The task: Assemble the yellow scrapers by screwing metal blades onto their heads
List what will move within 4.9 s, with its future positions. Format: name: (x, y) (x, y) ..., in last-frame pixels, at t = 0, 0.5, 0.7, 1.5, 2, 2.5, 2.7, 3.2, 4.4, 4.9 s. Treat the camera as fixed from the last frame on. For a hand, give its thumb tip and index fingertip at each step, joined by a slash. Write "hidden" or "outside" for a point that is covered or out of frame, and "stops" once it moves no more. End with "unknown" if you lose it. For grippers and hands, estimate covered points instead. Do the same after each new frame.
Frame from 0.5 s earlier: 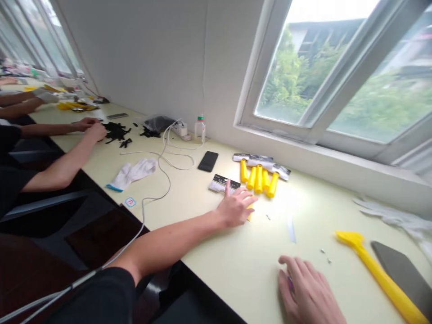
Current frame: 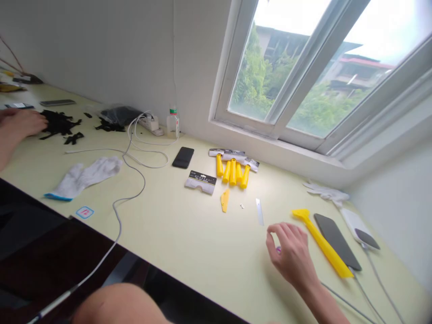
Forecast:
yellow scraper handle: (245, 176) (247, 172) (253, 172) (240, 196) (246, 198) (241, 204) (238, 206) (236, 200) (253, 212) (273, 211)
cardboard blade sleeve: (250, 164) (250, 164) (257, 161) (228, 184) (241, 187) (237, 192) (239, 194) (240, 195) (243, 213) (245, 217)
right hand: (272, 233)/(269, 232) (245, 172)/(246, 179) (251, 171)/(253, 175) (280, 203)/(277, 195) (278, 204)/(279, 207) (274, 208)/(276, 210) (272, 209)/(274, 211) (265, 211)/(268, 210) (288, 208)/(287, 208) (320, 206)/(315, 206)

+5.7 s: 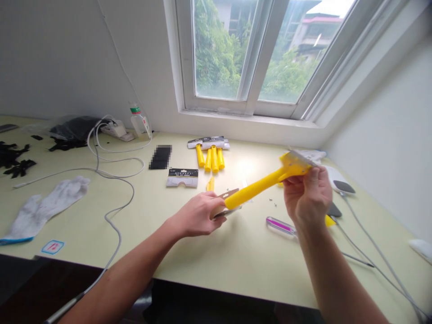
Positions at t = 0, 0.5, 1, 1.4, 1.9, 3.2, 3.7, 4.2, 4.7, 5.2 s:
yellow scraper handle: (265, 184) (262, 175) (244, 187) (241, 190) (229, 191) (222, 220) (229, 215) stops
cardboard blade sleeve: (227, 202) (186, 171) (185, 169) (189, 171) (184, 168) stops
purple-handled screwdriver: (294, 232) (294, 232) (294, 232) (294, 232) (294, 232) (298, 180) (288, 175) (280, 181) (264, 181) (259, 181)
left hand: (226, 219)/(231, 212) (178, 175)/(177, 163) (182, 175)/(182, 165) (192, 178)/(191, 174) (227, 199)/(228, 196) (219, 224)/(222, 217) (221, 220)/(233, 213) (223, 222)/(234, 220) stops
right hand: (314, 169)/(307, 170) (304, 164)/(295, 169) (280, 169)/(274, 174) (274, 171)/(269, 176) (261, 175)/(257, 181) (345, 135)/(315, 125) (323, 123)/(305, 148) (307, 134)/(283, 157) (300, 139)/(273, 156) (296, 139)/(272, 156)

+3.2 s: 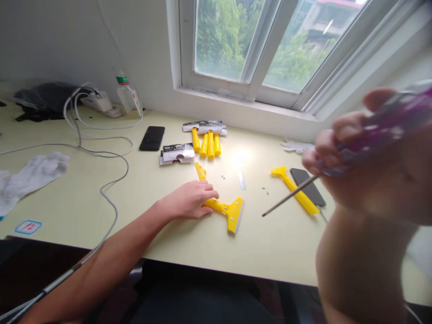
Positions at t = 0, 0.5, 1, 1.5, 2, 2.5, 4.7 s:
purple-handled screwdriver: (331, 167) (297, 163) (286, 169) (269, 168) (264, 168) (259, 162) (262, 163)
small metal screw: hidden (235, 197) (235, 197) (231, 197) (229, 197) (229, 197) (225, 197)
left hand: (212, 210)/(216, 203) (215, 206)/(227, 200) (217, 208)/(227, 206) (216, 207)/(227, 207) (217, 207)/(226, 207) stops
right hand: (381, 118)/(341, 107) (340, 110)/(315, 136) (323, 120)/(289, 145) (313, 125)/(278, 144) (309, 126)/(276, 144) (264, 132)/(260, 137) (283, 125)/(282, 123)

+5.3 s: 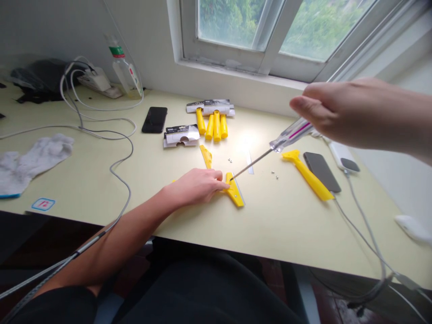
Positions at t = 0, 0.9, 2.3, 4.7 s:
purple-handled screwdriver: (277, 146) (277, 144) (286, 139) hidden
right hand: (286, 104)/(299, 111) (287, 120)/(298, 113) (300, 119)/(308, 113) unknown

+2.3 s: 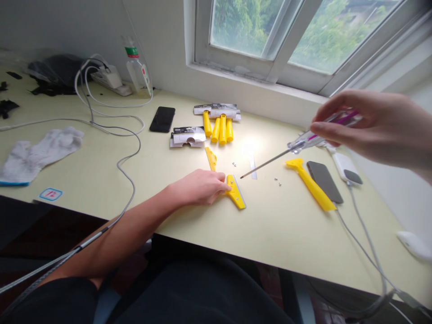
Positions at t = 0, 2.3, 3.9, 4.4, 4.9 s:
purple-handled screwdriver: (296, 147) hidden (291, 168) (288, 165) (278, 158)

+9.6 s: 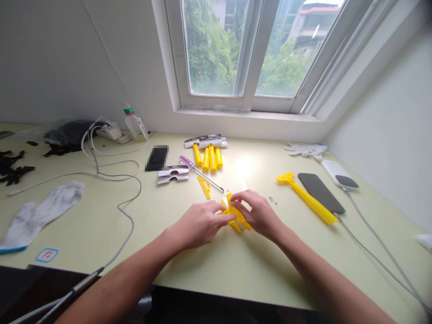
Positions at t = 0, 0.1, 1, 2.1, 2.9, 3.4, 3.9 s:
yellow scraper handle: (227, 214) (227, 214) (203, 197) (239, 176) (286, 201) stops
yellow clamp plate: (234, 224) (234, 224) (234, 224) (234, 224) (234, 224) (227, 222) (220, 202)
metal scraper blade: (235, 217) (235, 217) (235, 217) (235, 217) (235, 217) (235, 219) (242, 223)
left hand: (226, 222)/(236, 219) (226, 222)/(235, 220) (210, 197)/(215, 189) (217, 200)/(221, 189) (236, 230)/(239, 202) (238, 234)/(238, 209) (227, 213)/(224, 189)
right hand: (235, 203)/(232, 204) (235, 202)/(234, 204) (269, 190)/(268, 193) (245, 197)/(238, 191) (247, 219)/(238, 206) (243, 227)/(238, 217) (246, 239)/(240, 217)

